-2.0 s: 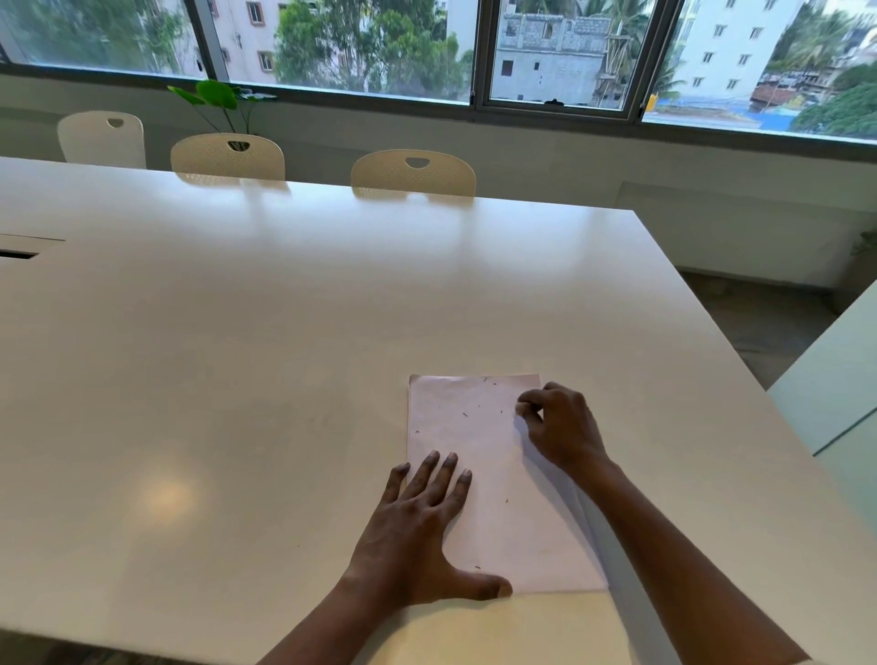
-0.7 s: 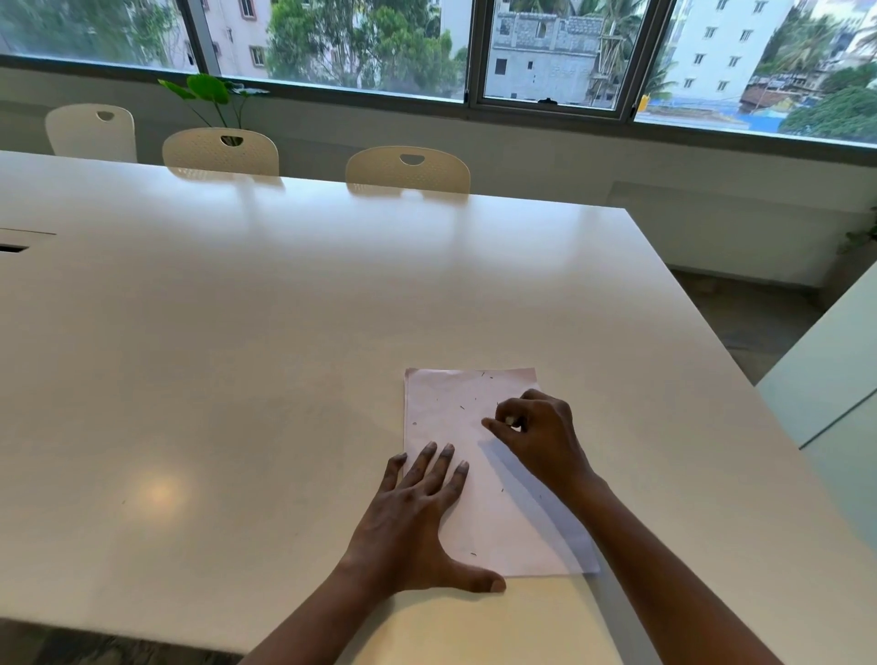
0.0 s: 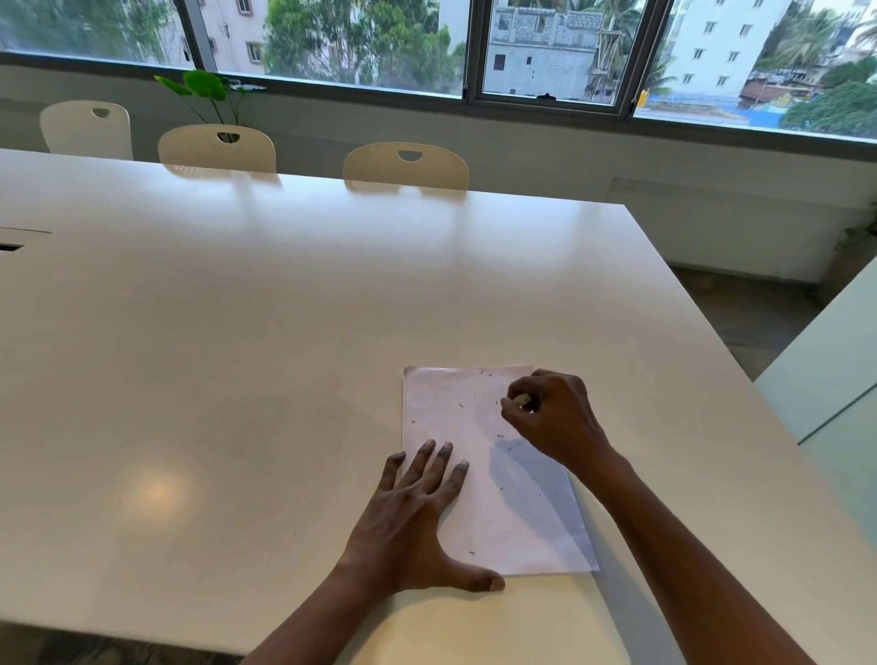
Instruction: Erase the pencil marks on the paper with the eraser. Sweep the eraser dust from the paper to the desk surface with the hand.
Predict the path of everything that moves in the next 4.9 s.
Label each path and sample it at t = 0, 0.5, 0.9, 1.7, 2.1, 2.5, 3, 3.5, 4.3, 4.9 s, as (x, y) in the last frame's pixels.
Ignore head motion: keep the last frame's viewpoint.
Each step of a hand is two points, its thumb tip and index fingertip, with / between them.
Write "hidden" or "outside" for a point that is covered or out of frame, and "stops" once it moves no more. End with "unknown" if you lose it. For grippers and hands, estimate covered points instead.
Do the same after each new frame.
small grey eraser: (522, 402) (493, 379) (431, 362) (372, 374) stops
left hand: (499, 579)/(462, 450) (499, 578)/(464, 448) (499, 567)/(469, 449) (468, 545)/(469, 452) (497, 564)/(467, 447) (432, 439)/(413, 409) (421, 435)/(407, 407) (441, 443)/(394, 395) (461, 480)/(404, 398) (460, 480)/(404, 399)
right hand: (508, 401)/(511, 410) (492, 383)/(496, 380) (426, 366)/(428, 358) (370, 370)/(371, 366) (419, 361)/(426, 350) (528, 399)/(530, 390) (545, 438)/(540, 422) (545, 431)/(535, 415) (484, 379)/(499, 351) (457, 404)/(472, 367)

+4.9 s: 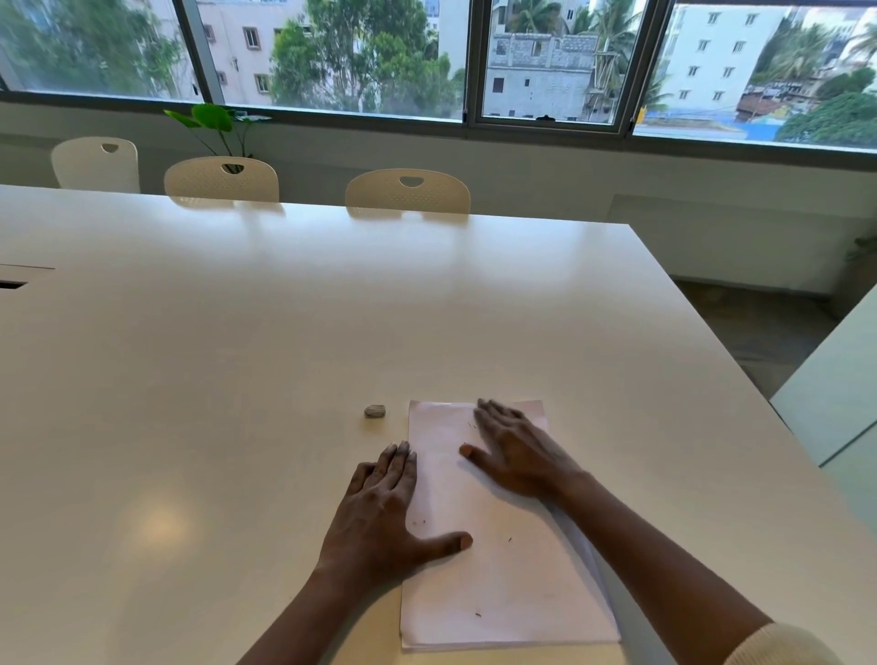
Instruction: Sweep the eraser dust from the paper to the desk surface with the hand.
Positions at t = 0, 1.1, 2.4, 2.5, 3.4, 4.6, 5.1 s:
left hand: (467, 533)/(407, 440) (466, 536)/(396, 436) (439, 497)/(420, 444) stops
right hand: (463, 446)/(478, 402) (417, 468)/(427, 419) (506, 476)/(494, 465) (488, 500)/(483, 467) (491, 626)/(465, 544) (512, 539)/(582, 499) (505, 542)/(586, 516)

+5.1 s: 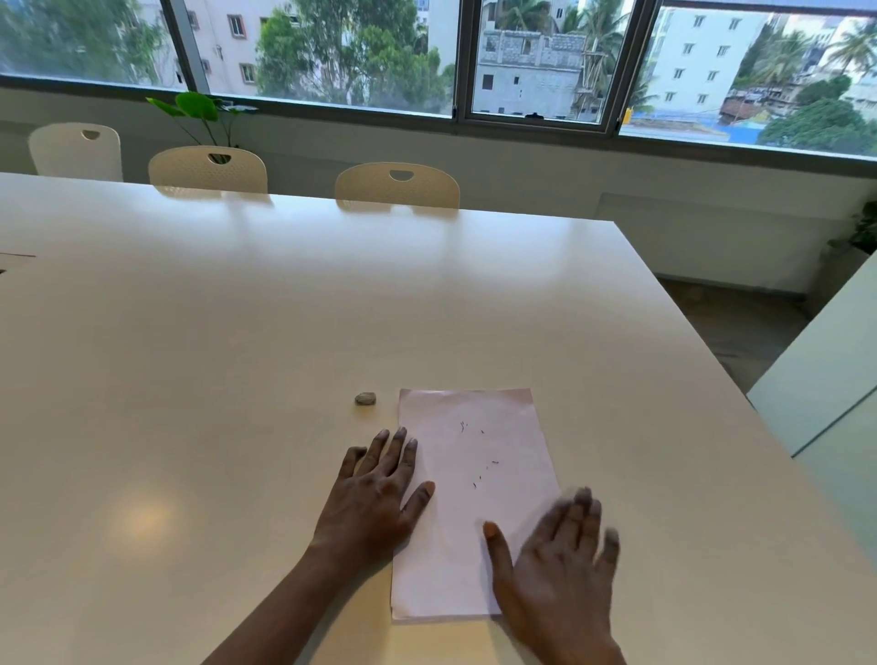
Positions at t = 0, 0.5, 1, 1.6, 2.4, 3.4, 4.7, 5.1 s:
dark eraser dust: (480, 459) (476, 454) (474, 431) (473, 459) (475, 470) hidden (460, 460) (462, 461)
right hand: (492, 520)/(569, 496) (455, 474)/(523, 445) (428, 490)/(486, 457) (485, 432)/(507, 402) (444, 424)/(451, 382) (435, 450)/(447, 392) (424, 496)/(482, 452) (459, 490)/(514, 415)

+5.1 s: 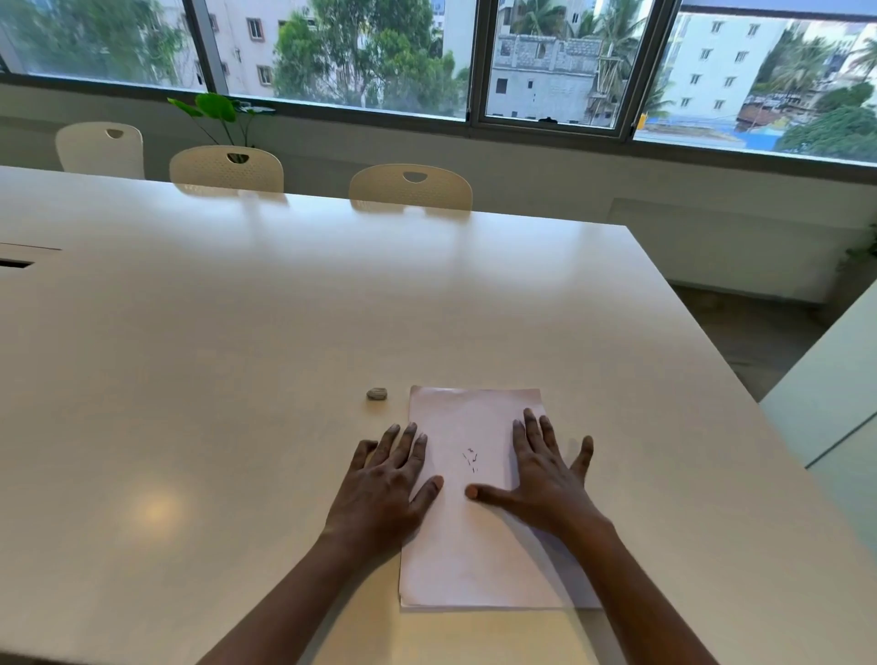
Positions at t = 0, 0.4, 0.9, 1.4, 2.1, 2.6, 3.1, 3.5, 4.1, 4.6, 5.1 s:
dark eraser dust: (471, 459) (471, 459) (471, 452) (473, 453) (473, 453) (473, 453) (473, 453) (473, 453) (473, 453) (473, 453) (475, 442)
left hand: (436, 476)/(420, 430) (436, 475)/(420, 429) (436, 476)/(421, 430) (436, 476)/(420, 429) (441, 469)/(422, 419) (419, 446)/(402, 455) (429, 445)/(408, 448) (430, 444)/(419, 443) (419, 464)/(417, 457) stops
right hand: (468, 485)/(523, 413) (449, 473)/(498, 397) (444, 479)/(449, 433) (468, 422)/(492, 391) (530, 455)/(530, 430) (534, 477)/(529, 454) (536, 477)/(530, 453) (535, 476)/(529, 452) (452, 574)/(431, 517) (454, 545)/(436, 493) (481, 475)/(473, 438)

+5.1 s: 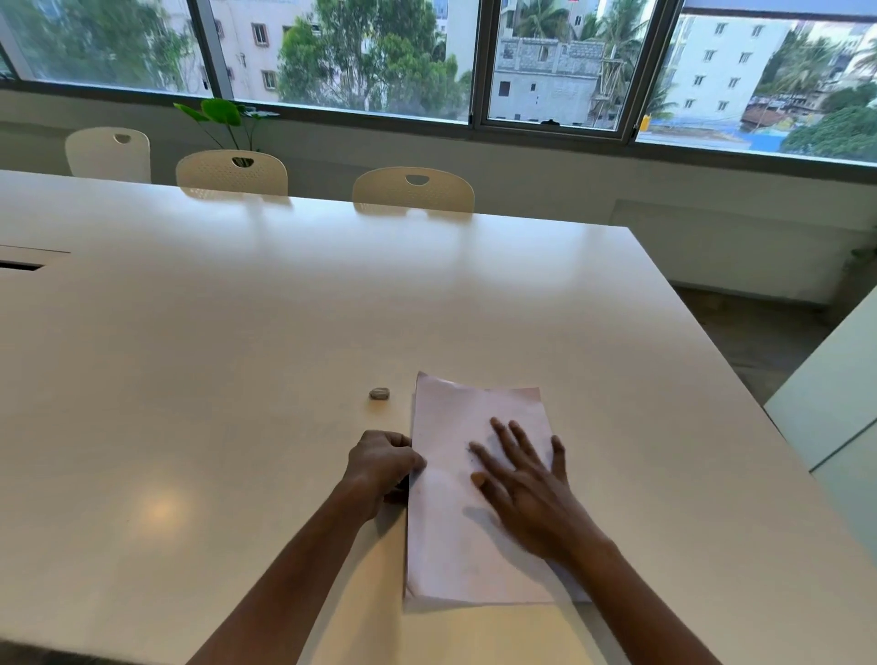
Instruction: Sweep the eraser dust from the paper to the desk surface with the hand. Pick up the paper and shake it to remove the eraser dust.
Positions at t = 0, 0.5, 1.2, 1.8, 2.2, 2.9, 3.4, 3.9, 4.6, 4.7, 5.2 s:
pale pink paper sheets: (488, 485) (491, 461) (597, 448) (742, 391) (779, 381) (797, 373) (791, 387) (791, 368) (740, 331) (702, 328) (527, 435)
dark eraser dust: (474, 439) (476, 431) (580, 407) (720, 362) (754, 360) (736, 497) stops
left hand: (418, 465)/(421, 458) (424, 450)/(425, 443) (533, 411)/(551, 412) (687, 374)/(709, 367) (728, 391)/(734, 365) (727, 386)/(761, 368) (713, 405)/(721, 388) (716, 381)/(718, 372) (663, 357)/(671, 339) (635, 346)/(641, 323) (476, 423)/(473, 402)
right hand: (479, 472)/(472, 435) (566, 440)/(560, 450) (662, 447)/(652, 438) (811, 402)/(806, 387) (849, 408)/(849, 395) (863, 410)/(866, 400) (837, 432)/(848, 412) (839, 420)/(851, 407) (822, 390)/(827, 379) (796, 385)/(799, 372) (604, 474)/(591, 459)

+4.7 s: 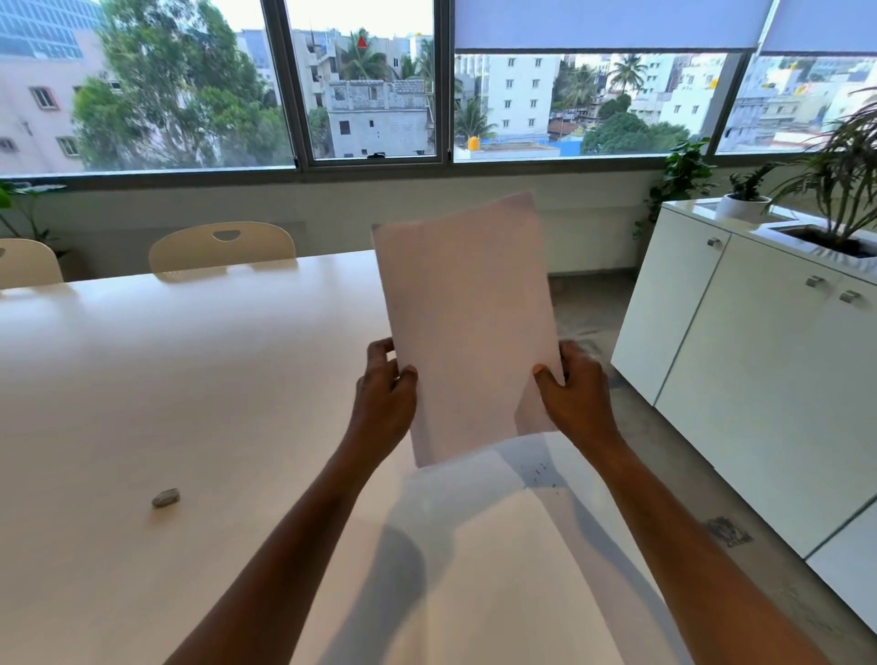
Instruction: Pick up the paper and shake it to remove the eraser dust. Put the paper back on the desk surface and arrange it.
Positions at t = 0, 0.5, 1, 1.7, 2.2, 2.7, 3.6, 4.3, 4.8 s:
pale pink paper sheets: (471, 332) (346, 485) (334, 524) (328, 527) (317, 533) (311, 534) stops
left hand: (405, 369)/(405, 345) (262, 500)/(265, 475) (257, 540)/(226, 529) outside/(248, 607) outside/(235, 612) outside/(201, 623) (408, 496)/(386, 461) stops
right hand: (541, 365)/(543, 352) (405, 506)/(397, 492) (382, 527)/(402, 506) (410, 596)/(404, 566) (395, 611)/(387, 597) (376, 602)/(401, 583) (464, 520)/(473, 467) (475, 456)/(512, 427) (483, 490)/(499, 445)

